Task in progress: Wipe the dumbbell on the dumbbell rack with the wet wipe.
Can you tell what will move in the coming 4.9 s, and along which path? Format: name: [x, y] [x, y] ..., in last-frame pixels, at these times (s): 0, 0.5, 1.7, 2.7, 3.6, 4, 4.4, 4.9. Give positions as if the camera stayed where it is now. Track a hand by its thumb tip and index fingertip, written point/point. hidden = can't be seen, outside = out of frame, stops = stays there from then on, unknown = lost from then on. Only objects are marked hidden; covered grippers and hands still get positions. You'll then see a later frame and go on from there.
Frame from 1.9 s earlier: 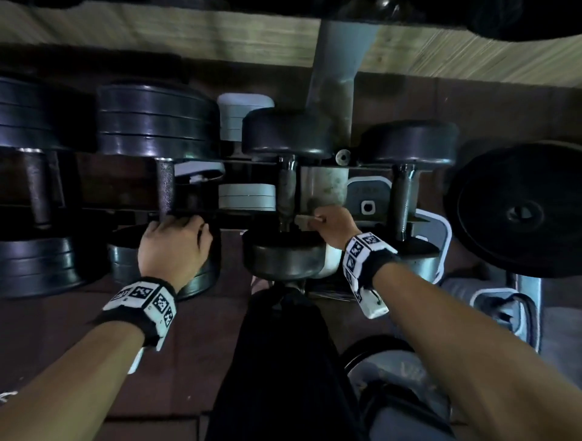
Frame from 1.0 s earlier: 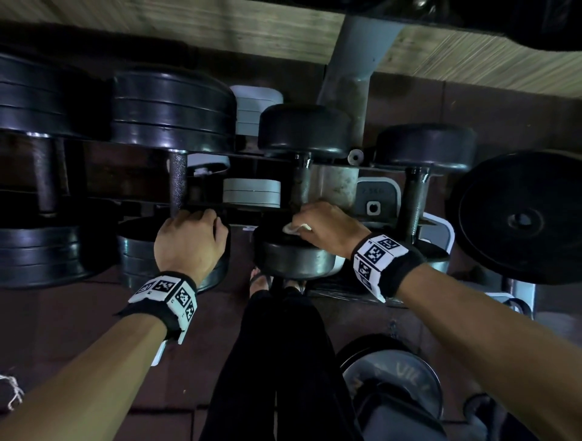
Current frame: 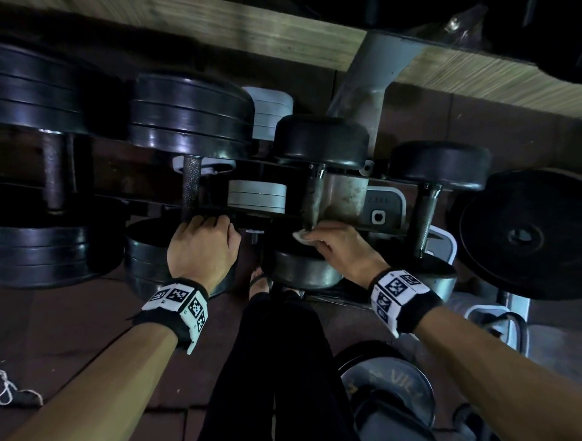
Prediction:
white wet wipe: [302, 236] [328, 231] [309, 238] hidden [311, 236] [335, 196] [329, 179] [330, 178]
left hand: [226, 227]/[216, 238] [226, 228]/[216, 238] [312, 242]/[308, 239] [295, 229]/[297, 239] [311, 238]/[318, 235] [296, 217]/[296, 216] [297, 220]/[300, 217] [294, 223]/[300, 217]
right hand: [312, 243]/[303, 239] [333, 233]/[335, 241] [317, 245]/[316, 236] [321, 247]/[309, 239] [318, 244]/[316, 230] [337, 198]/[335, 200] [331, 178]/[325, 179] [336, 180]/[330, 178]

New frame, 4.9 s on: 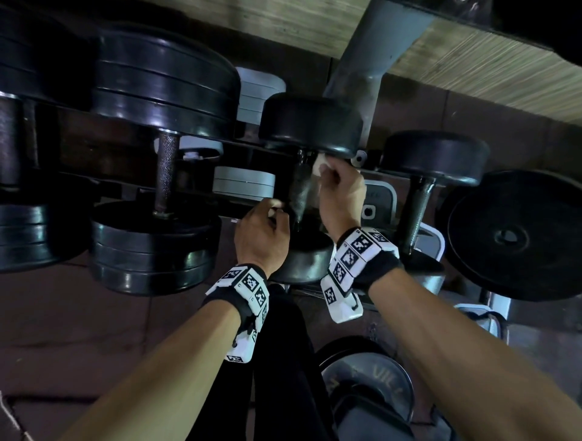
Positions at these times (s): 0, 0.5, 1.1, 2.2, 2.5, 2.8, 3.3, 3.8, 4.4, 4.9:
white wet wipe: [319, 165] [305, 158] hidden [328, 170] [323, 167] [318, 164] [292, 169] [289, 154] [284, 155] [291, 156]
left hand: [279, 210]/[285, 206] [280, 211]/[282, 201] [279, 211]/[282, 201] [279, 213]/[283, 203] [278, 211]/[283, 202] [279, 212]/[282, 205] [288, 177]/[287, 164] [289, 160]/[295, 166] [284, 156]/[282, 174] [289, 154]/[288, 164]
right hand: [326, 167]/[319, 164] [312, 169]/[304, 153] [316, 167]/[310, 166] [329, 172]/[326, 168] [318, 169]/[310, 164] [326, 165]/[320, 159] [301, 176]/[298, 168] [296, 214]/[291, 205] [296, 220]/[291, 208] [297, 221]/[290, 220]

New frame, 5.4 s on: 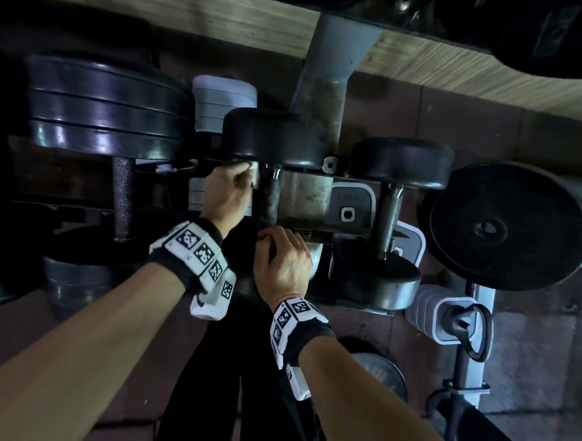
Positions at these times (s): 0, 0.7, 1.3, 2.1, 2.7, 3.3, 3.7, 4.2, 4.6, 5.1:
white wet wipe: [253, 171] [294, 195] [283, 186] [283, 202] [280, 226] [283, 180] [281, 180] [259, 190] [259, 192] [259, 225]
left hand: [251, 171]/[250, 183] [163, 218]/[173, 214] [150, 225]/[152, 220] [150, 231]/[151, 232] stops
right hand: [265, 238]/[259, 237] [298, 199]/[294, 198] [287, 189]/[280, 197] [281, 207]/[279, 217] [280, 224]/[277, 234] [287, 190]/[281, 191] [285, 194]/[280, 182] [265, 205]/[260, 197] [265, 209]/[259, 201] [260, 237]/[254, 232]

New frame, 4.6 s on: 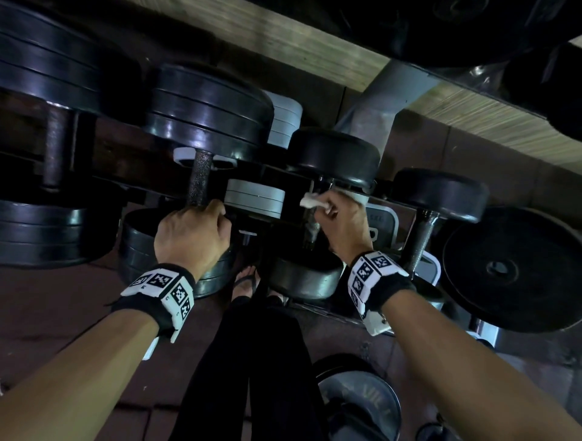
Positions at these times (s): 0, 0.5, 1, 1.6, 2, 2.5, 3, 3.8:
white wet wipe: [313, 201] [308, 229] [323, 244] [303, 200] [301, 196] [287, 217] [291, 219] [289, 233]
left hand: [219, 221]/[217, 221] [221, 221]/[217, 221] [310, 240]/[308, 234] [301, 198]/[302, 202] [298, 193]/[305, 195] [288, 219]/[291, 220] [290, 222]/[291, 229] [293, 225]/[292, 232]
right hand: [316, 216]/[312, 208] [307, 241]/[301, 235] [348, 253]/[350, 240] [420, 264]/[415, 267] [421, 268]/[412, 271] stops

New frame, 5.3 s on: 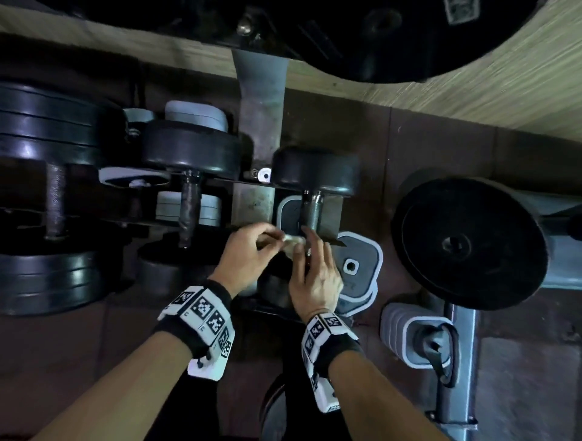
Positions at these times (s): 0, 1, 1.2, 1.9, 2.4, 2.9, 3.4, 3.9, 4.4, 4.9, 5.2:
white wet wipe: [292, 244] [317, 259] [319, 260] [317, 252] [303, 262] [320, 252] [307, 264] [308, 259] [277, 250] [286, 255] [289, 249]
left hand: [282, 241]/[282, 237] [207, 244]/[204, 247] [208, 245]/[204, 248] [205, 245]/[202, 249] [205, 246]/[202, 250] [205, 245]/[200, 252] [206, 247]/[202, 252] [274, 257]/[275, 247] [277, 247]/[271, 243] [286, 254]/[290, 254] [292, 250]/[296, 259]
right hand: [297, 245]/[302, 230] [317, 256]/[315, 264] [311, 261]/[307, 259] [316, 257]/[311, 263] [299, 261]/[301, 261] [318, 257]/[315, 262] [306, 265]/[304, 264] [314, 257]/[314, 256] [327, 254]/[319, 249] [329, 262]/[313, 254] [326, 261]/[310, 261]

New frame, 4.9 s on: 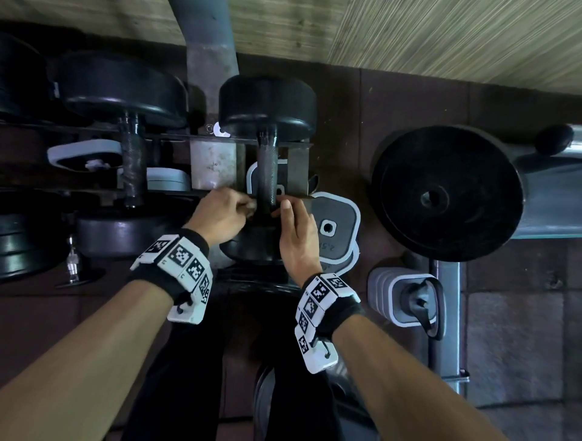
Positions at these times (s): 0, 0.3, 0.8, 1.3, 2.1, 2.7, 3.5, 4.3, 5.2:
white wet wipe: [249, 207] [251, 200] [252, 199] [268, 208] [284, 154] [267, 137] hidden [263, 137] [280, 145]
left hand: [248, 205]/[254, 207] [256, 202]/[260, 210] [257, 203]/[261, 213] [263, 205]/[270, 204] [242, 191]/[249, 190] [240, 189]/[250, 192] [239, 191]/[252, 193] stops
right hand: [289, 200]/[276, 200] [287, 203]/[274, 209] [286, 204]/[272, 207] [273, 209]/[267, 199] [284, 155]/[274, 156] [278, 143]/[272, 135] [282, 156]/[271, 153] [270, 148]/[261, 142] [290, 150]/[281, 140]

